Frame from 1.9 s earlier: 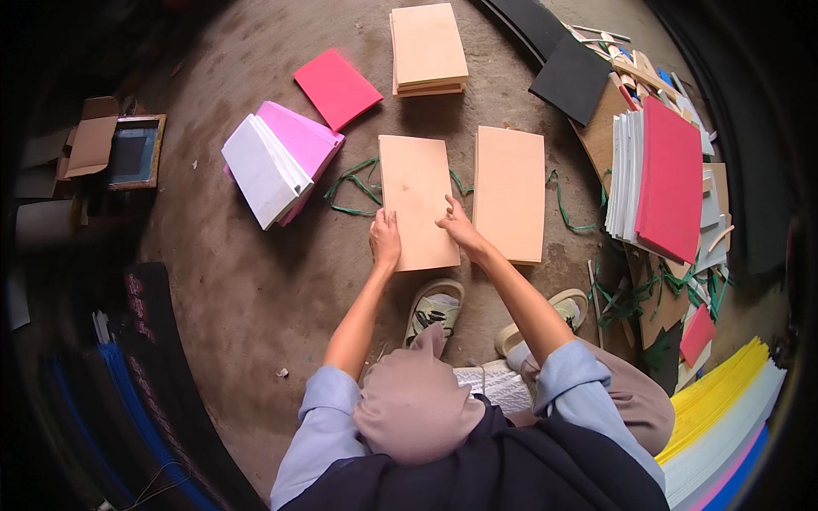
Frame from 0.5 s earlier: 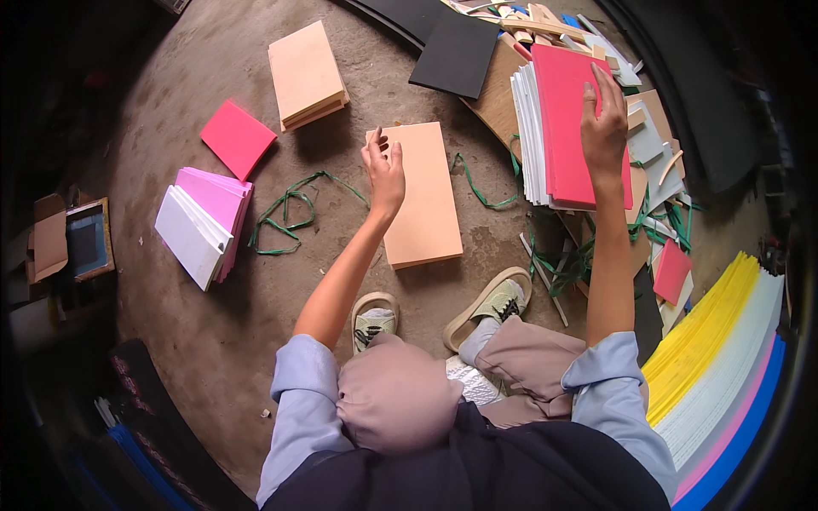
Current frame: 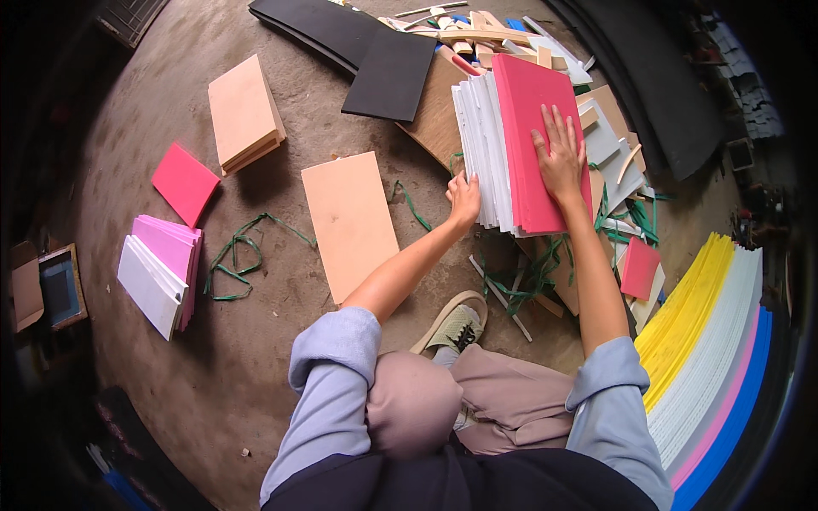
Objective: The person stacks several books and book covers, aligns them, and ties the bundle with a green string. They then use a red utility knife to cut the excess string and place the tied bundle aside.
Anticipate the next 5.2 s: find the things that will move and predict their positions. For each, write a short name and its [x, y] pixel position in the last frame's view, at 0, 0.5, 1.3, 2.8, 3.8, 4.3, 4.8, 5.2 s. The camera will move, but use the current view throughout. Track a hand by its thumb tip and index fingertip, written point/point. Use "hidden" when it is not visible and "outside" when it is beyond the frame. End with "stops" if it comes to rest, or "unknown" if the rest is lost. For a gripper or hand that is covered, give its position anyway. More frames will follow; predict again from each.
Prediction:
stack of red and white foam sheets: [527, 147] [530, 144] [385, 200] [354, 218] [337, 173] [334, 181] [367, 220] [371, 224]
stack of peach foam sheets: [350, 225] [350, 225] [350, 225] [297, 231] [250, 200] [262, 213] [306, 240] [310, 244]
stack of peach foam sheets: hidden hidden hidden [275, 242] [223, 216] [237, 225] [289, 246] [293, 250]
left hand: [474, 173]/[462, 170] [473, 166]/[469, 156] [332, 261]/[330, 246] [310, 247]/[259, 222] [299, 258]/[241, 246] [297, 250]/[243, 238] [324, 240]/[276, 227] [322, 250]/[280, 236]
right hand: [529, 135]/[543, 107] [545, 125]/[557, 103] [321, 225]/[329, 180] [377, 217]/[398, 172] [369, 234]/[404, 199] [377, 216]/[391, 172] [393, 218]/[411, 179] [394, 229]/[411, 196]

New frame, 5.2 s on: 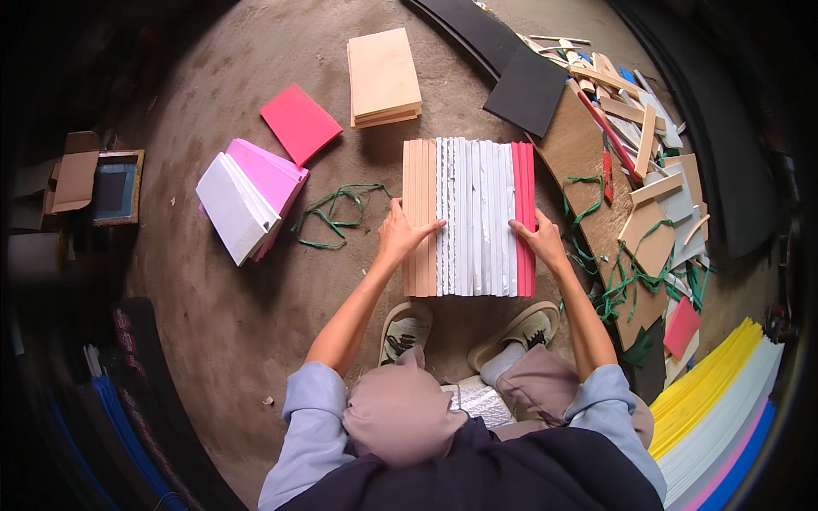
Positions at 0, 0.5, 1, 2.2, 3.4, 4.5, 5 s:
stack of red and white foam sheets: [479, 218] [516, 191] [502, 195] [473, 190] [451, 193] [423, 199] [433, 196]
stack of peach foam sheets: [426, 217] [455, 196] [428, 207] [414, 171] hidden hidden hidden
stack of peach foam sheets: [412, 217] [443, 197] [419, 208] hidden hidden hidden hidden
left hand: [443, 225]/[400, 201] [475, 203]/[438, 183] [440, 207]/[417, 198] [435, 170]/[429, 152] [461, 175]/[449, 134] [432, 173]/[391, 139] [406, 151]/[411, 150]
right hand: [513, 227]/[528, 204] [552, 208]/[578, 166] [502, 210]/[516, 170] [492, 195]/[520, 157] [513, 169]/[501, 168] [478, 154]/[465, 147] [508, 149]/[479, 144]

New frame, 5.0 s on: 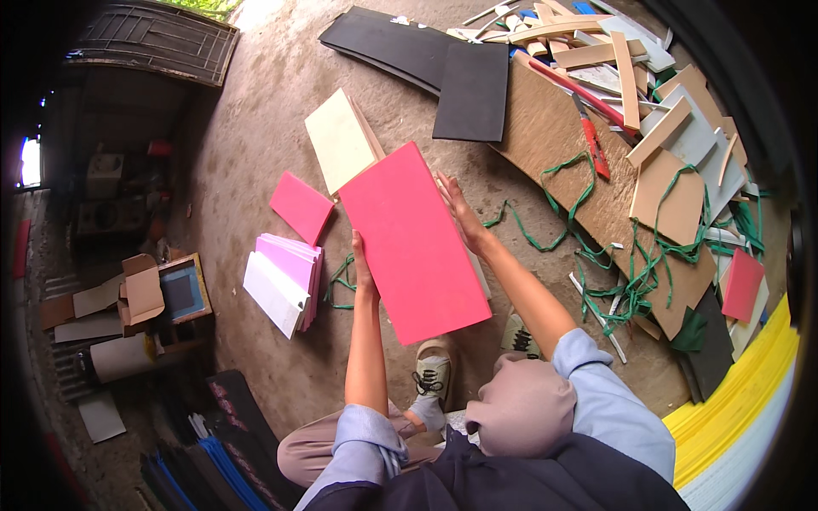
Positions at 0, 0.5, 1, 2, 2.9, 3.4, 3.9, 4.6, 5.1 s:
stack of red and white foam sheets: [414, 245] [413, 245] [415, 247] [423, 245] [432, 240] [437, 237] [426, 233] [410, 245] [407, 250]
green string: [514, 215] [514, 215] [514, 215] [514, 215] [348, 278] [331, 298] [320, 303] [322, 298] [329, 295]
left hand: [355, 231]/[372, 217] [362, 227]/[348, 213] [401, 217]/[368, 189] [422, 205]/[402, 177] unknown
right hand: [452, 181]/[440, 176] [422, 186]/[433, 167] [412, 199]/[429, 165] [456, 188]/[458, 163] [521, 206]/[528, 203] [421, 213]/[438, 206] [425, 216]/[441, 208] [424, 248]/[444, 213] [421, 252]/[441, 216]

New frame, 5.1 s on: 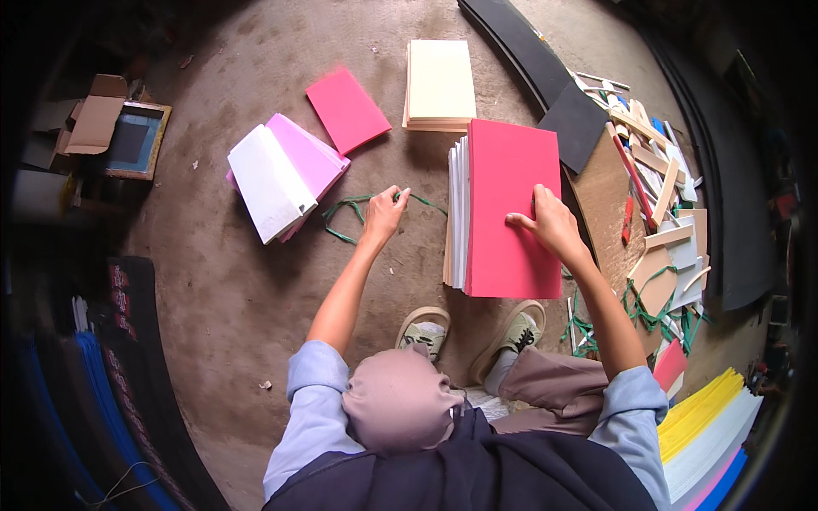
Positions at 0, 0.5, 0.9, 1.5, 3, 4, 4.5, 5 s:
green string: [364, 212] [428, 209] [518, 220] [551, 222] [600, 247] [540, 209] [553, 199] [558, 197]
left hand: [409, 192]/[399, 204] [464, 123]/[452, 144] [526, 171]/[525, 173] [538, 185]/[536, 179] [529, 167]/[521, 160] [484, 177]/[482, 174] [518, 197]/[507, 182] [511, 143]/[509, 159]
right hand: [509, 218]/[538, 199] [521, 180]/[535, 180] [569, 184]/[549, 173] [544, 198]/[536, 167] [656, 251]/[662, 254] [584, 189]/[581, 186] [582, 178]/[581, 176] [583, 159]/[570, 165]

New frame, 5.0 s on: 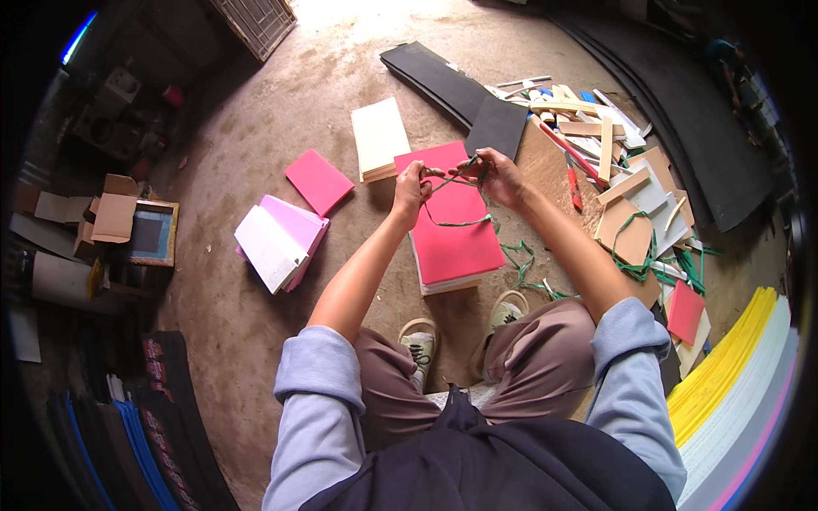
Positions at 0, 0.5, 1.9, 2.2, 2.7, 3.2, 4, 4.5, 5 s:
stack of red and white foam sheets: [450, 217] [450, 217] [442, 211] [443, 202] [448, 199] [445, 199] [451, 194] stops
green string: [452, 181] [460, 200] [457, 212] [456, 215] [463, 214] [452, 186] [459, 191] stops
left hand: [421, 161]/[425, 173] [446, 206]/[439, 198] [452, 179]/[446, 185] [454, 175]/[449, 179] [450, 179]/[442, 172] [427, 256]/[382, 205] [427, 176]/[421, 195] [401, 197]/[392, 205] [391, 205]/[384, 218]
right hand: [477, 148]/[470, 157] [454, 188]/[460, 175] [453, 185]/[454, 198] [455, 182]/[449, 191] [453, 184]/[457, 195] [469, 189]/[471, 191] [481, 167]/[474, 164] [501, 171]/[503, 174] [511, 170]/[524, 175]

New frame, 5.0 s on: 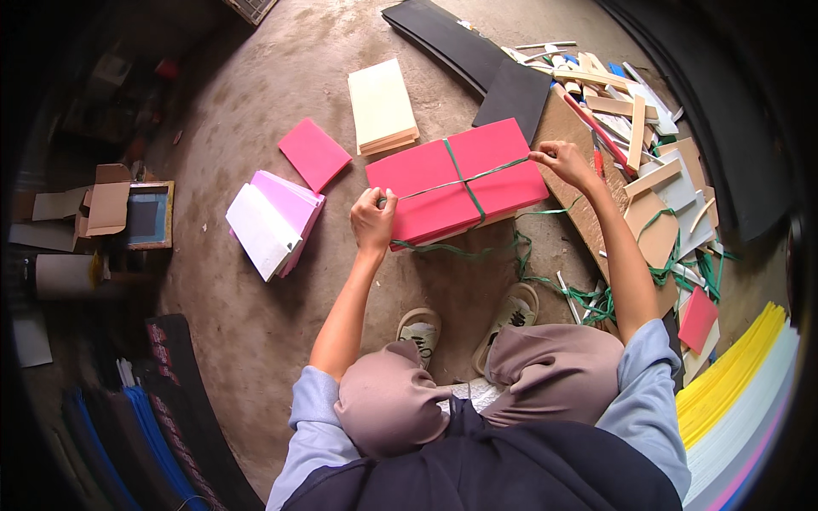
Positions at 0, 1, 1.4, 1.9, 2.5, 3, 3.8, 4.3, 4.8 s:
stack of red and white foam sheets: [458, 183] [458, 183] [458, 188] [460, 191] [438, 164] [437, 164] [438, 211] [441, 207] [442, 205]
stack of peach foam sheets: hidden hidden hidden hidden [443, 225] [442, 228] [438, 205] stops
green string: [463, 180] [467, 192] [468, 191] [470, 194] [450, 177] [452, 176] [444, 204] stops
left hand: [387, 192]/[379, 207] [358, 236]/[359, 255] [399, 244]/[402, 242] [403, 241]/[404, 240] [367, 217]/[379, 227] [387, 238]/[380, 232] [369, 187]/[357, 185] [369, 188]/[355, 195] [397, 182]/[394, 191]
right hand: [531, 154]/[544, 159] [548, 183]/[543, 186] [527, 209]/[521, 209] [524, 210]/[518, 210] [523, 188]/[518, 195] [503, 226]/[509, 207] [502, 177]/[515, 179] [511, 176]/[538, 185] [478, 167]/[488, 174]

